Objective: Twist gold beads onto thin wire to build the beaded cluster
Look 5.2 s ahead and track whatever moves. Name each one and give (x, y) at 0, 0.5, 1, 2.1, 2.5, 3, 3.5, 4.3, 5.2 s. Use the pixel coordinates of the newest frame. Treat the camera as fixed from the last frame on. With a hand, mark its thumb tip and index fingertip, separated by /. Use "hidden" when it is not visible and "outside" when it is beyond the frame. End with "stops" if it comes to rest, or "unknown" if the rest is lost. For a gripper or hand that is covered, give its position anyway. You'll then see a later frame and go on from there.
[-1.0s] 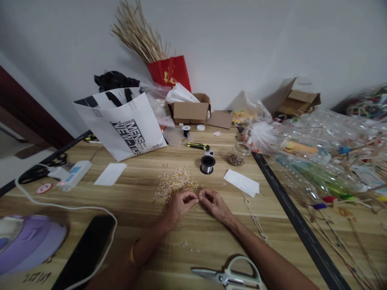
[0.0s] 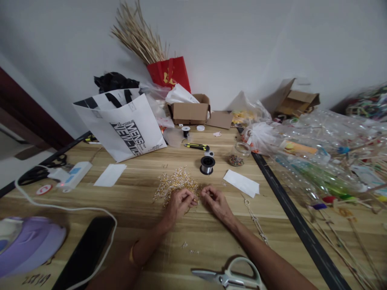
right hand: (203, 193)/(204, 197) (203, 194)/(202, 198) (196, 201)/(197, 202) (199, 200)/(199, 205) (199, 199)/(199, 203) (200, 198)/(199, 203) (195, 206)/(198, 202) (201, 199)/(199, 201) (201, 200)/(199, 201)

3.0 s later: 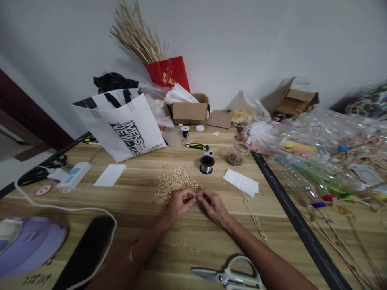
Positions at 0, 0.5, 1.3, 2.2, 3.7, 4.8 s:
right hand: (199, 198)/(199, 202) (195, 206)/(198, 201) (200, 198)/(199, 201) stops

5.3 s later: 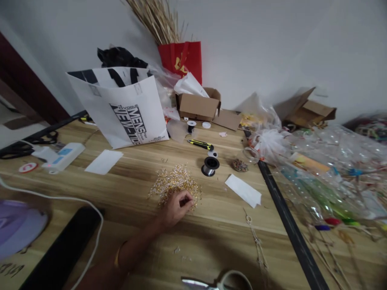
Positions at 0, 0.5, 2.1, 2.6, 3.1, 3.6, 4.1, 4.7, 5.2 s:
white-handled scissors: (218, 287) (218, 287) (218, 287) (223, 267) (227, 251) (219, 229) (224, 230) (212, 230) (205, 222)
thin wire with gold beads: (194, 204) (194, 205) (193, 204) (192, 205) (187, 207) (188, 203) stops
left hand: (193, 202)/(192, 205) (194, 202)/(193, 205) (194, 202)/(192, 205) (194, 198)/(190, 198) (192, 197)/(189, 199) (193, 197)/(190, 193) stops

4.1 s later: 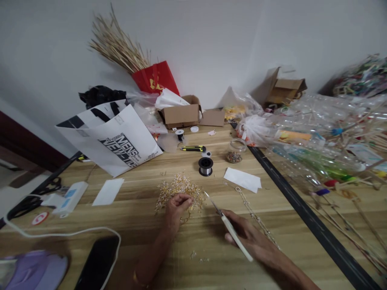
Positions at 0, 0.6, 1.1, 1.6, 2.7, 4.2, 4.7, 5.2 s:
white-handled scissors: (227, 222) (217, 227) (210, 221) (209, 218) (211, 219) (242, 249) stops
right hand: (224, 237)/(215, 213) (219, 246)/(214, 233) (210, 237)/(205, 218) (212, 231)/(204, 212) (214, 231)/(204, 214) (251, 284)/outside (242, 283)/(231, 286) (203, 219)/(197, 218)

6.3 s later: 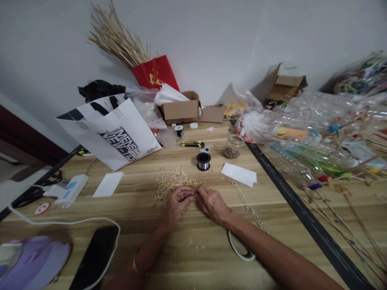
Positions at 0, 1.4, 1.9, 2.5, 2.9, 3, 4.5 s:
thin wire with gold beads: (194, 196) (196, 197) (194, 197) (186, 203) (183, 208) (183, 209) (183, 218)
left hand: (196, 198)/(192, 192) (196, 199)/(195, 198) (192, 200)/(192, 197) (178, 205)/(181, 202) (171, 209)/(176, 207) (171, 213)/(175, 209) (162, 225)/(167, 221)
right hand: (198, 195)/(196, 196) (199, 187)/(197, 188) (199, 186)/(198, 186) (193, 200)/(196, 204) (193, 209)/(195, 211) (194, 209)/(196, 211) (208, 212)/(206, 218)

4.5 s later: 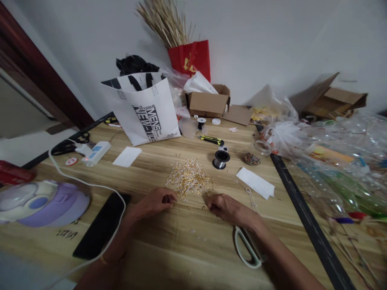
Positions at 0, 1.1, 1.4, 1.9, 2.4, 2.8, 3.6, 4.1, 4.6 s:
left hand: (170, 206)/(176, 204) (164, 200)/(169, 197) (162, 199)/(167, 197) (160, 197)/(164, 195) (161, 197)/(163, 195) (187, 200)/(187, 206) (194, 208)/(196, 208) (194, 207)/(194, 209) (192, 206)/(192, 206)
right hand: (217, 209)/(215, 213) (213, 210)/(212, 213) (214, 210)/(213, 213) (213, 210)/(212, 214) (211, 211)/(211, 214) (201, 207)/(199, 207) (203, 207)/(199, 208) (202, 208)/(199, 206) (198, 209)/(198, 206)

